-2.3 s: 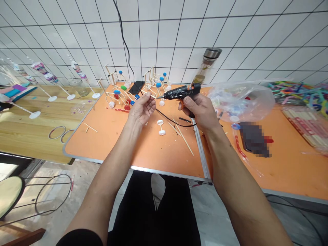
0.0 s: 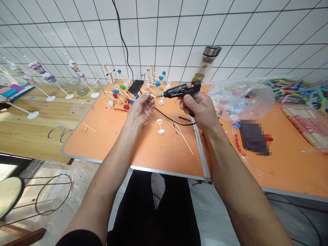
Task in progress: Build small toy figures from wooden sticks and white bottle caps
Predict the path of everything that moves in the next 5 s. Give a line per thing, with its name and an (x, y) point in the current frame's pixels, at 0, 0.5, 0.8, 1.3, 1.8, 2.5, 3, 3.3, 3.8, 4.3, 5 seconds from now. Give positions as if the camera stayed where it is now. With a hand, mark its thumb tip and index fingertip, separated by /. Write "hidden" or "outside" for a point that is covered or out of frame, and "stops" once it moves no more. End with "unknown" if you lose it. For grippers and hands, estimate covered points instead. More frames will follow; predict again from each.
black hot glue gun: (181, 91) (182, 91) (192, 92) (188, 106) (187, 112) (187, 112) (187, 112) (187, 112) (187, 112) (187, 112) hidden
short stick with two white bottle caps: (160, 126) (160, 126) (160, 126) (160, 126) (160, 126) (160, 127) (163, 115) (165, 107) (168, 105) (164, 110) (168, 110)
left hand: (152, 89)/(150, 94) (151, 88)/(149, 95) (149, 85)/(148, 93) (151, 84)/(148, 94) (153, 85)/(150, 94) (155, 86)/(151, 96) (154, 86)/(150, 96) (156, 87)/(151, 96) (163, 91)/(157, 99) stops
right hand: (185, 95)/(184, 105) (185, 93)/(184, 103) (183, 100)/(190, 99) (185, 112)/(185, 113) (191, 111)/(193, 111) (160, 127)/(167, 129) (160, 116)/(165, 119) (162, 107)/(164, 111) (164, 107)/(166, 109) (161, 112)/(165, 113) (164, 106)/(169, 101)

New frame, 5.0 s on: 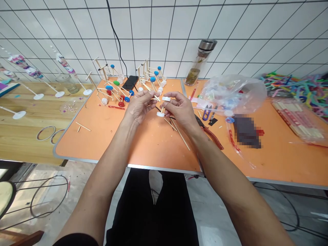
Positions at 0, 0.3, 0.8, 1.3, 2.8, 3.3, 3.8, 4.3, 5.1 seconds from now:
thin wooden stick: (151, 94) (151, 92) (155, 94) (157, 93) (159, 95) stops
short stick with two white bottle caps: (163, 107) (166, 105) (166, 103) (167, 101) stops
left hand: (159, 88)/(153, 95) (161, 88)/(151, 97) (167, 91)/(155, 99) stops
right hand: (160, 102)/(164, 97) (163, 100)/(168, 95) (162, 100)/(170, 95) (166, 97)/(173, 93) (169, 93)/(174, 91) stops

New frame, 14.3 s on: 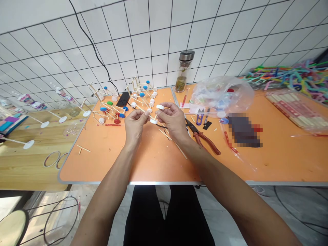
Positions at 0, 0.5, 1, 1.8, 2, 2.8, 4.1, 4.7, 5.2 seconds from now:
right hand: (154, 111)/(160, 106) (154, 111)/(160, 106) (154, 111)/(160, 106) (154, 111)/(160, 106) (154, 111)/(160, 106) (154, 111)/(160, 106) (152, 114)/(158, 106) (149, 118)/(155, 108) (148, 119)/(154, 108)

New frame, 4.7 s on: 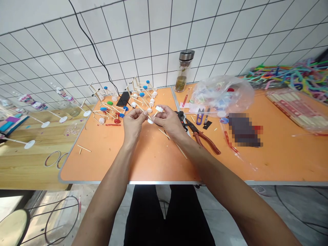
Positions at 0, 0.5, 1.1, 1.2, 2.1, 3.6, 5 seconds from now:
thin wooden stick: (145, 113) (145, 113) (145, 112) (145, 112) (145, 112) (149, 105) (138, 104)
short stick with two white bottle caps: (155, 115) (155, 116) (156, 116) (156, 116) (155, 117) (157, 113) (141, 110)
left hand: (151, 110)/(146, 114) (152, 110)/(147, 114) (150, 109)/(147, 114) (150, 109)/(147, 114) (149, 111)/(147, 114) (159, 116)/(152, 112) (146, 109)/(140, 109)
right hand: (149, 118)/(155, 107) (148, 119)/(154, 108) (149, 119)/(155, 108) (149, 119)/(155, 108) (153, 116)/(155, 109) (155, 111)/(159, 106) (164, 129)/(160, 130)

